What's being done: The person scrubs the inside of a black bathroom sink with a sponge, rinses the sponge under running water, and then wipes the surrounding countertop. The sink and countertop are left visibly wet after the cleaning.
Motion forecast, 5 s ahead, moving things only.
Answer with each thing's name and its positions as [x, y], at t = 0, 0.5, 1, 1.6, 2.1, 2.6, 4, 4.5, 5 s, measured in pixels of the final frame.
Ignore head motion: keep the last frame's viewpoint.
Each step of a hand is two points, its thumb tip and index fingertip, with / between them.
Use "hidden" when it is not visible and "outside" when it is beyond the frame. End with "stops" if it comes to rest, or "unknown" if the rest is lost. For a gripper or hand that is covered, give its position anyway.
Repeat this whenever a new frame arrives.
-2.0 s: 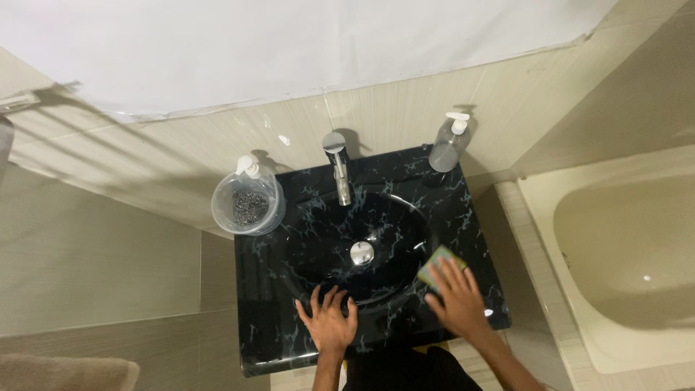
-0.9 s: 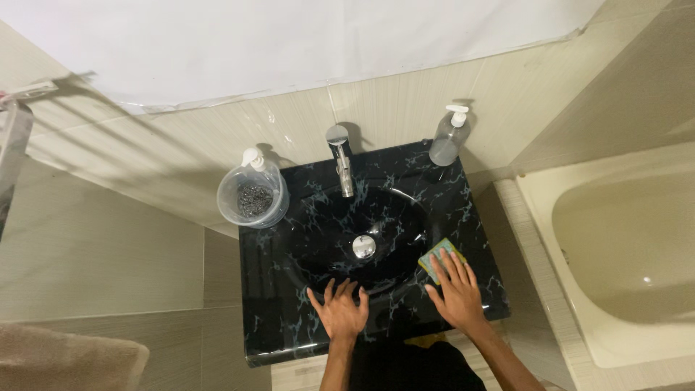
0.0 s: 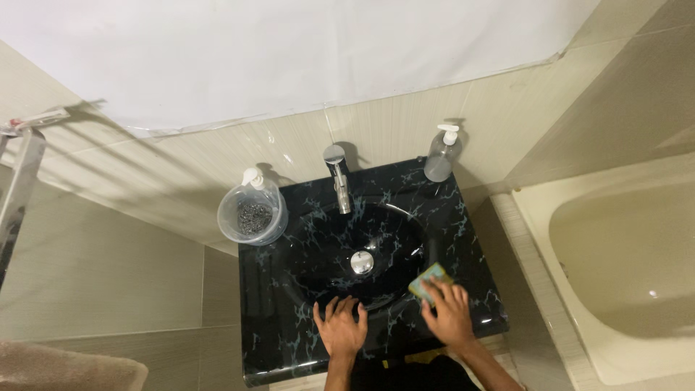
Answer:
yellow-green sponge: [430, 283] [440, 266] [449, 264] [447, 263] [447, 261] [445, 259] [411, 300] [427, 291] [438, 263]
right hand: [425, 304]/[425, 280] [425, 284]/[432, 262] [437, 282]/[438, 258] [429, 281]/[433, 264] [438, 278]/[440, 255] [438, 276]/[438, 255] [411, 327]/[403, 306] [423, 309]/[419, 287] [431, 285]/[429, 264]

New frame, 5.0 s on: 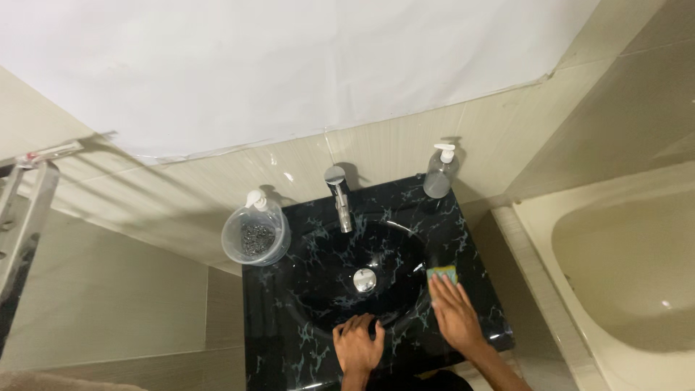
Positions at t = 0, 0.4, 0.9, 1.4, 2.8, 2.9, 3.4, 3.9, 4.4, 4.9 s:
yellow-green sponge: [442, 280] [462, 244] [428, 240] [451, 234] [423, 298] [421, 310] [425, 320] [410, 333] [404, 334] [389, 341]
right hand: [436, 303]/[433, 281] [446, 261]/[449, 241] [421, 258]/[419, 238] [439, 249]/[442, 229] [416, 324]/[412, 304] [418, 341]/[411, 319] [427, 350]/[418, 327] [416, 364]/[405, 345] [407, 367]/[398, 347] [395, 373]/[386, 355]

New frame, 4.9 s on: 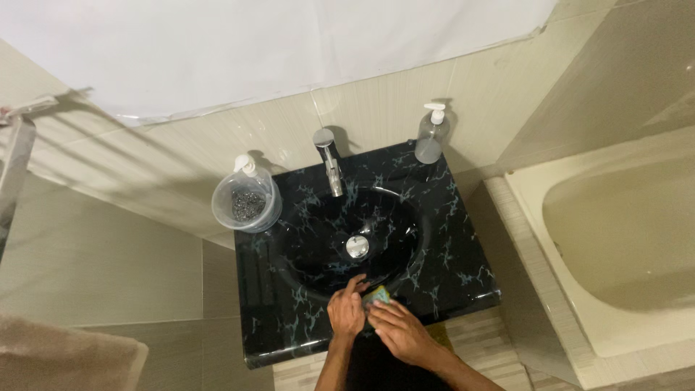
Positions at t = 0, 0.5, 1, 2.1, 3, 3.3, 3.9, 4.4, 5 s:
yellow-green sponge: [378, 301] [381, 298] [428, 281] [390, 308] [443, 278] [406, 299] [388, 309] [346, 324] [337, 334]
left hand: [357, 289]/[363, 275] [357, 293]/[363, 278] [359, 295]/[365, 282] [357, 291]/[362, 282] [355, 291]/[361, 281] [357, 295]/[361, 284] [331, 307]/[334, 292] [308, 321]/[314, 300] [299, 324]/[305, 307]
right hand: [383, 329]/[375, 314] [386, 320]/[378, 305] [419, 300]/[415, 285] [396, 335]/[386, 320] [430, 296]/[427, 282] [407, 320]/[399, 305] [387, 329]/[381, 312] [339, 342]/[337, 312] [336, 358]/[331, 328]

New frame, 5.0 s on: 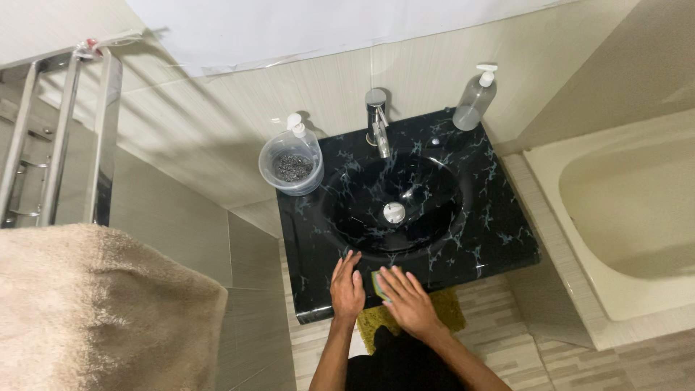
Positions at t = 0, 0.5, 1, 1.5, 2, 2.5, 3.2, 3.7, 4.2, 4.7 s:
yellow-green sponge: [387, 282] [375, 300] [381, 276] [374, 271] [362, 266] [355, 265] [346, 285] [337, 279] [321, 270] [307, 259]
left hand: [356, 268]/[359, 255] [348, 271]/[354, 256] [351, 274]/[351, 256] [322, 282]/[330, 263] [315, 280]/[305, 261] [302, 279]/[294, 266] [301, 282]/[278, 273] [286, 296]/[265, 281] [276, 297]/[264, 282] [282, 292]/[266, 279]
right hand: [385, 304]/[380, 277] [373, 309]/[369, 284] [377, 292]/[378, 264] [367, 286]/[368, 259] [352, 280]/[353, 252] [346, 280]/[346, 252] [347, 309]/[335, 283] [337, 307]/[324, 279] [324, 294]/[309, 269] [309, 282]/[296, 257]

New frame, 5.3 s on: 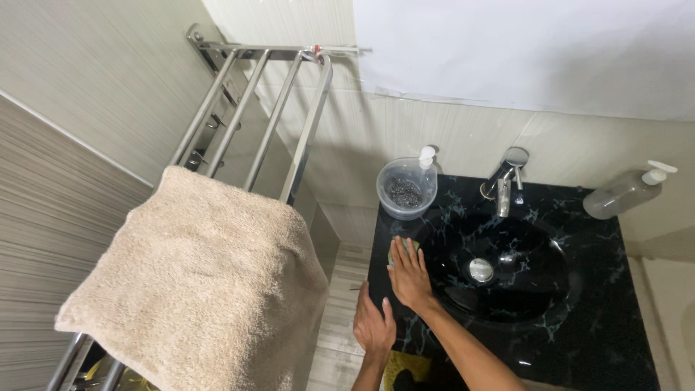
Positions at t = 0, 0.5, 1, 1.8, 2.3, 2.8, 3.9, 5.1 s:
yellow-green sponge: [404, 254] [402, 248] [389, 236] [405, 273] [409, 279] [396, 273] [370, 278] [381, 239]
left hand: [384, 297]/[364, 282] [379, 287]/[364, 271] [374, 282]/[363, 270] [374, 283]/[364, 275] [375, 278]/[361, 278] [369, 276]/[367, 272] [352, 284]/[343, 278] [368, 282]/[357, 276]
right hand: [389, 269]/[393, 242] [389, 265]/[392, 239] [381, 253]/[377, 230] [401, 298]/[394, 271] [407, 302]/[401, 273] [395, 298]/[386, 271] [374, 304]/[362, 290] [375, 255]/[368, 239]

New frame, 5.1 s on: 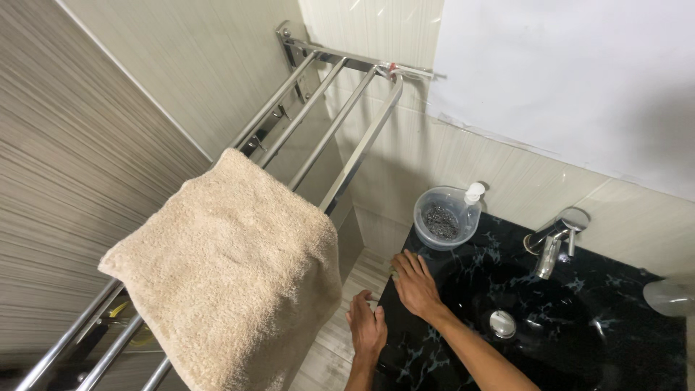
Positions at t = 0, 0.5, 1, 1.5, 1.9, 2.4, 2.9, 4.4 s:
yellow-green sponge: [405, 264] [423, 282] [427, 279] [423, 307] [451, 303] [457, 315] [491, 350] [531, 366]
left hand: [380, 303]/[370, 292] [397, 305]/[381, 284] [390, 301]/[382, 279] [391, 298]/[383, 277] [410, 299]/[402, 274] [456, 316]/[456, 288] [453, 318]/[453, 290] [455, 323]/[453, 294]
right hand: [394, 278]/[392, 259] [413, 302]/[414, 275] [416, 294]/[422, 267] [415, 332]/[419, 301] [444, 315]/[457, 293] [455, 327]/[460, 308] [489, 360]/[489, 352] [530, 378]/[529, 357]

